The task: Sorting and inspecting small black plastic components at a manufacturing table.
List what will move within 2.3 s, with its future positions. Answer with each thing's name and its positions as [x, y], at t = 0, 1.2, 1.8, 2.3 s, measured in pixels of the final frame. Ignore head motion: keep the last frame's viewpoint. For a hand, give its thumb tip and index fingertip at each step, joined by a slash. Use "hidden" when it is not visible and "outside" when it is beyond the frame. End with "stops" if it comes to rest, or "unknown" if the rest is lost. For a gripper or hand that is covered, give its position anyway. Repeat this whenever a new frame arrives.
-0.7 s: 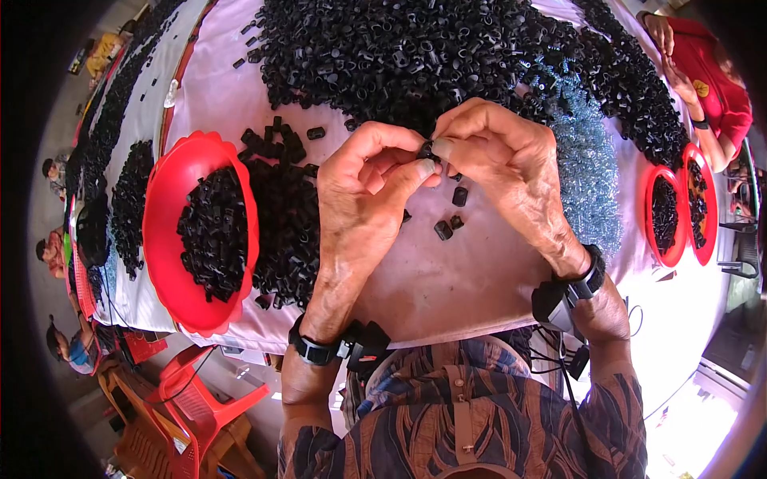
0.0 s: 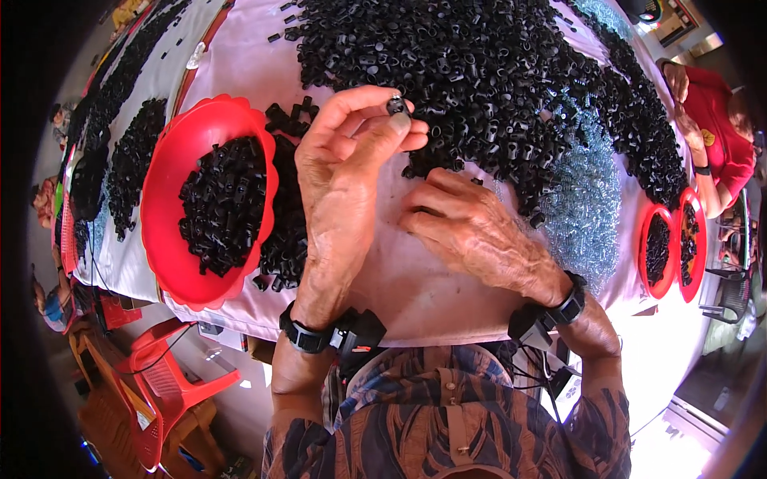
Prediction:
small black plastic component: [397, 107] [461, 157] stops
left hand: [397, 117]/[393, 89] [452, 171]/[451, 148] [452, 175]/[452, 151] [452, 168]/[449, 147]
right hand: [431, 239]/[428, 228] [486, 163]/[477, 147] [476, 162]/[476, 153] [483, 161]/[472, 142]

